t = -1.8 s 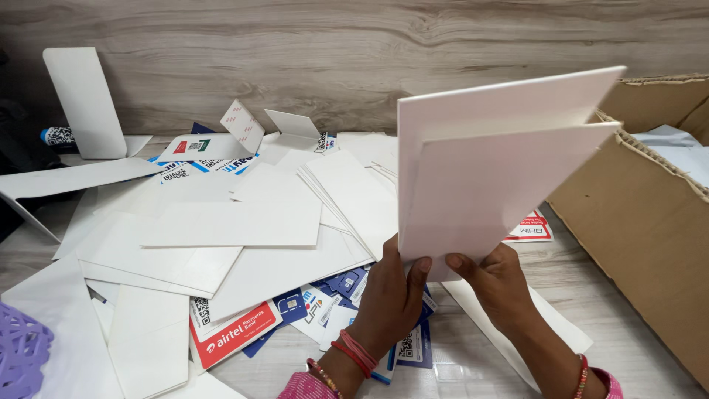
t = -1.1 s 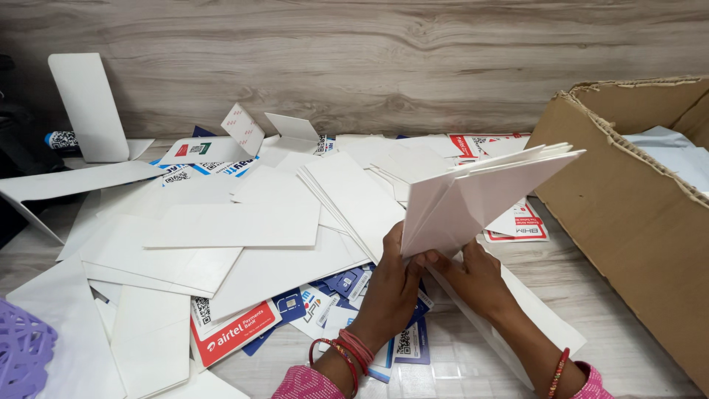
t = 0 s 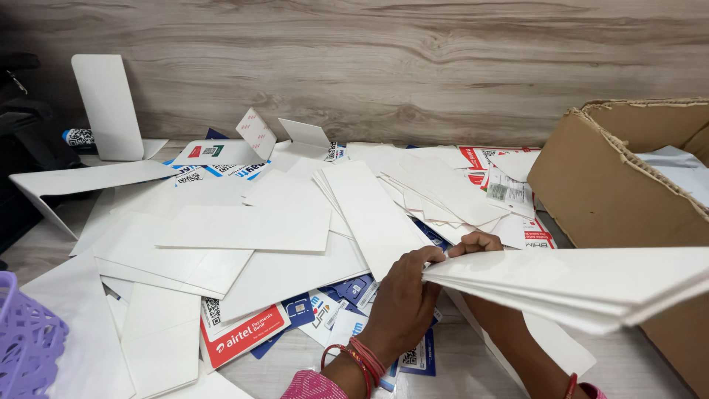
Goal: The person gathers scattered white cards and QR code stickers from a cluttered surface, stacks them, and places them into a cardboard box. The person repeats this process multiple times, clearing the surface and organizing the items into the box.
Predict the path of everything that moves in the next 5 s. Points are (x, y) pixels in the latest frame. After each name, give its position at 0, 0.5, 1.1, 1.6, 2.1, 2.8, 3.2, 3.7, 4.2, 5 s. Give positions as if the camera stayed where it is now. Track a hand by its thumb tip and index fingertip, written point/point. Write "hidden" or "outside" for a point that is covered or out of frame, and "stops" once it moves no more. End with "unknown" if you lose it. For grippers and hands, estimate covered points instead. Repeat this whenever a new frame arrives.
stack of white cards: (565, 283) (522, 201) (423, 207) (593, 200) outside outside outside outside outside hidden
left hand: (438, 276)/(437, 251) (430, 262)/(425, 252) (393, 240)/(406, 247) (521, 255)/(538, 261) outside outside outside outside outside (475, 283)/(475, 246)
right hand: (446, 272)/(460, 243) (439, 278)/(458, 242) (435, 299)/(413, 257) (661, 302)/(641, 258) unknown

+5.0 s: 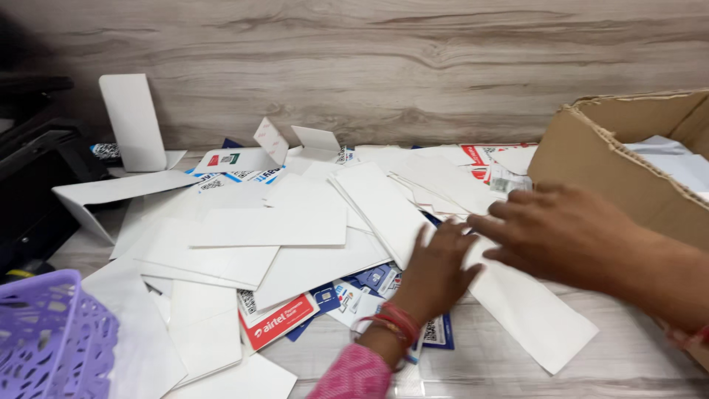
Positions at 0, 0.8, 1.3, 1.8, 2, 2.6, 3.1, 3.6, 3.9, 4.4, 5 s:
long white card: (382, 207) (382, 207) (382, 207) (382, 207) (382, 207) (378, 217) (379, 203) (328, 202) (305, 210) (327, 208) (331, 216)
long white card: hidden hidden hidden hidden hidden hidden hidden (388, 211) (388, 211) (390, 212) (387, 195)
long white card: (206, 327) (241, 284) (255, 268) stops
wide glossy white sheet: (244, 380) outside (208, 364) (217, 366) stops
Paytm UPI sticker: (371, 316) (371, 316) (396, 302) (380, 318) stops
left hand: (479, 270)/(477, 237) (258, 260)/(218, 246) (334, 239)/(301, 222) (348, 251)/(326, 228) (368, 256)/(351, 233) (366, 248)/(350, 230) (367, 239)/(346, 215) (336, 232)/(339, 221) (317, 228)/(310, 218) (323, 227)/(309, 211) (324, 225)/(317, 214)
right hand: (491, 260)/(473, 219) outside/(249, 358) (320, 353)/(313, 314) (357, 285)/(360, 257) (391, 263)/(414, 221) (385, 272)/(401, 227) (417, 229)/(419, 217) (378, 263)/(383, 232) (394, 257)/(420, 220) (402, 260)/(431, 223) (398, 247)/(427, 220)

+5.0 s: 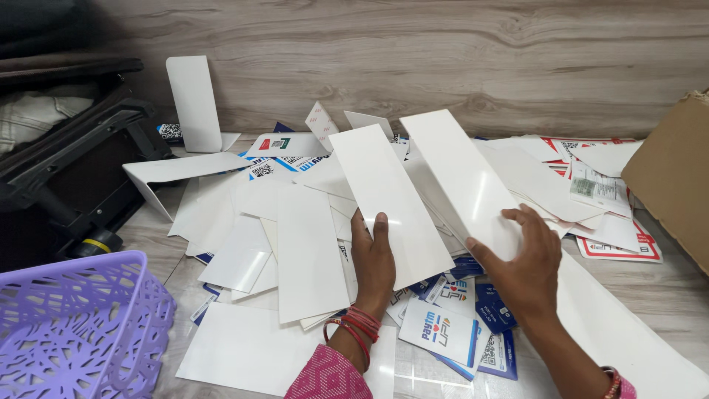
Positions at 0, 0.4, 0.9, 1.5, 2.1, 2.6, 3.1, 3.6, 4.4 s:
long white card: (465, 186) (396, 215) (400, 216) (399, 217) (395, 215) hidden hidden hidden hidden
long white card: hidden (469, 208) (469, 208) (465, 207) (471, 195) (386, 222) (396, 207) stops
long white card: hidden hidden hidden hidden hidden (470, 215) (470, 215) (470, 215) (466, 193)
left hand: (382, 215)/(374, 202) (393, 223)/(378, 209) (389, 222)/(376, 209) (388, 222)/(377, 210) (386, 217)/(379, 212) (380, 221)/(369, 213) (395, 222)/(380, 206) (389, 221)/(375, 207) (388, 217)/(375, 207)
right hand: (466, 246)/(503, 218) (434, 265)/(441, 237) (470, 254)/(500, 228) (469, 260)/(504, 227) (481, 238)/(513, 223) (420, 300)/(428, 246) (419, 295)/(434, 243) (465, 265)/(499, 225) (473, 242)/(513, 210)

